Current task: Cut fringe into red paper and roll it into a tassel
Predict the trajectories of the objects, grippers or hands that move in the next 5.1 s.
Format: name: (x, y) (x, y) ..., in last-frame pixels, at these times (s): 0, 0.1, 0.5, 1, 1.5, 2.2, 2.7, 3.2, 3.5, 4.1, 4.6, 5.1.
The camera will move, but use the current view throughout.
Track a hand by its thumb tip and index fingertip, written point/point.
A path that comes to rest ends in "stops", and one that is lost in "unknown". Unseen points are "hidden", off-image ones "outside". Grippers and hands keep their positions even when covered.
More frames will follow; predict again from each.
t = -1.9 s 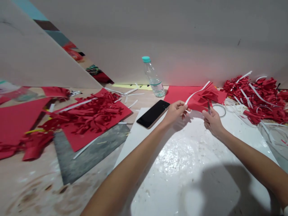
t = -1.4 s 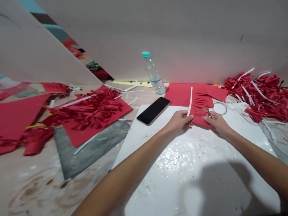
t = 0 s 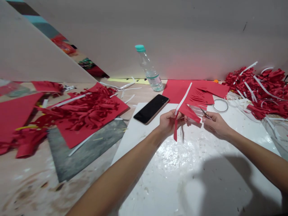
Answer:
red fringed paper with white tape edge: (191, 104) (193, 103) (195, 107) (195, 108) (193, 108) (194, 109) (194, 109) stops
small thread snips: (204, 114) (204, 114) (205, 112) (209, 112) (213, 118) (210, 122) (208, 122) (207, 122) stops
left hand: (176, 118)/(176, 119) (177, 118)/(177, 119) (186, 113)/(188, 112) (190, 112)/(187, 117) (187, 109)/(184, 116) (188, 110)/(185, 117) (188, 112)/(186, 119) (189, 112)/(185, 119) stops

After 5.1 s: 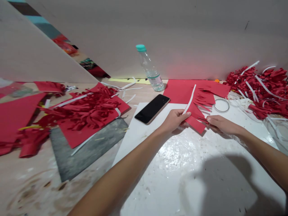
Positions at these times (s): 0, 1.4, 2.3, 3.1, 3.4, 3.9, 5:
small thread snips: (207, 122) (205, 120) (204, 119) (203, 118) (203, 118) (203, 116) (212, 124)
left hand: (191, 113)/(188, 119) (192, 114)/(189, 118) (192, 114)/(190, 120) (194, 115)/(190, 122) (194, 116)/(191, 122) (197, 119)/(190, 124) (192, 113)/(187, 118)
right hand: (206, 118)/(213, 127) (203, 116)/(210, 126) (203, 116)/(211, 126) (202, 116)/(209, 126) (201, 117)/(208, 126) (201, 116)/(204, 124) (208, 118)/(210, 129)

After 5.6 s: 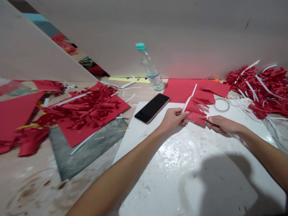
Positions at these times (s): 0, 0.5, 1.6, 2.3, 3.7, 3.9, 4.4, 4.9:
red fringed paper with white tape edge: (196, 107) (197, 107) (197, 107) (198, 107) (200, 106) stops
small thread snips: (212, 123) (211, 123) (210, 122) (208, 121) (202, 119) stops
left hand: (192, 113)/(186, 119) (192, 113)/(187, 119) (191, 114)/(188, 117) (191, 113)/(189, 117) (194, 115)/(192, 119) stops
right hand: (207, 118)/(212, 128) (207, 118)/(211, 129) (205, 117)/(215, 128) (204, 117)/(213, 128) (202, 118)/(207, 126) (202, 118)/(206, 126) (202, 118)/(207, 126) (202, 118)/(204, 126)

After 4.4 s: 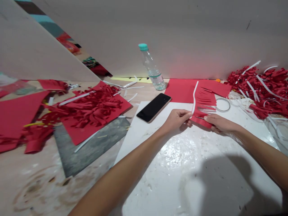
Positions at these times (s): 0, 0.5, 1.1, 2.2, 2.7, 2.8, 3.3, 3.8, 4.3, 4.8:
red fringed paper with white tape edge: (202, 106) (203, 105) (199, 106) stops
small thread snips: (203, 119) (203, 119) (209, 120) (207, 113) (214, 119) (214, 121) (210, 124) stops
left hand: (194, 114)/(193, 118) (194, 115)/(194, 118) (192, 112)/(191, 115) (193, 120)/(190, 120) (191, 117)/(189, 119) (190, 117)/(190, 119) (191, 119)/(191, 121) (191, 119)/(191, 122) (192, 120)/(192, 121) (193, 121)/(193, 122)
right hand: (203, 118)/(208, 125) (203, 118)/(205, 125) (206, 116)/(214, 125) (210, 116)/(213, 122) (216, 119)/(215, 126) (214, 120)/(213, 127) (209, 122)/(210, 130) stops

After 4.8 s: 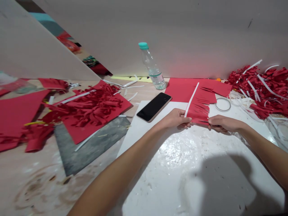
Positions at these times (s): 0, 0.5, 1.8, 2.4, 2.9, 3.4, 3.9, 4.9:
red fringed paper with white tape edge: (198, 106) (199, 106) (201, 106) (202, 106) (204, 106) (204, 106) (205, 104) (174, 93)
small thread snips: (209, 123) (208, 124) (207, 123) (207, 123) (206, 123) (206, 123) (206, 123) (233, 124)
left hand: (193, 120)/(193, 122) (194, 121)/(194, 123) (195, 120)/(192, 125) (195, 121)/(193, 125) (196, 121)/(195, 124) (197, 121)/(196, 126) (197, 121)/(195, 125) (173, 81)/(173, 84)
right hand: (208, 122)/(211, 130) (207, 123)/(210, 130) (207, 122)/(210, 130) (207, 122)/(210, 130) (207, 123)/(209, 131) (206, 123)/(209, 131) (206, 122)/(210, 131) (230, 105)/(232, 109)

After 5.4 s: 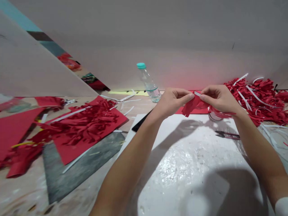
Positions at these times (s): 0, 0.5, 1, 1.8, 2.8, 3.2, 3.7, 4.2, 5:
red fringed paper with white tape edge: (197, 102) (201, 107) (201, 108) (197, 107) (197, 109) (197, 109) (197, 109) (198, 105) (197, 101)
left hand: (195, 95)/(194, 102) (194, 104)/(194, 106) (196, 104)/(195, 106) (194, 102)/(196, 106) (194, 105)/(198, 109) (195, 106)/(197, 109) (194, 105)/(197, 109) (188, 100)/(189, 101) (185, 96)/(185, 98)
right hand: (198, 97)/(200, 100) (199, 101)/(201, 106) (197, 104)/(199, 109) (199, 103)/(197, 105) (200, 105)/(196, 107) (200, 105)/(196, 108) (200, 106)/(196, 109) (211, 95)/(209, 98) (208, 95)/(210, 97)

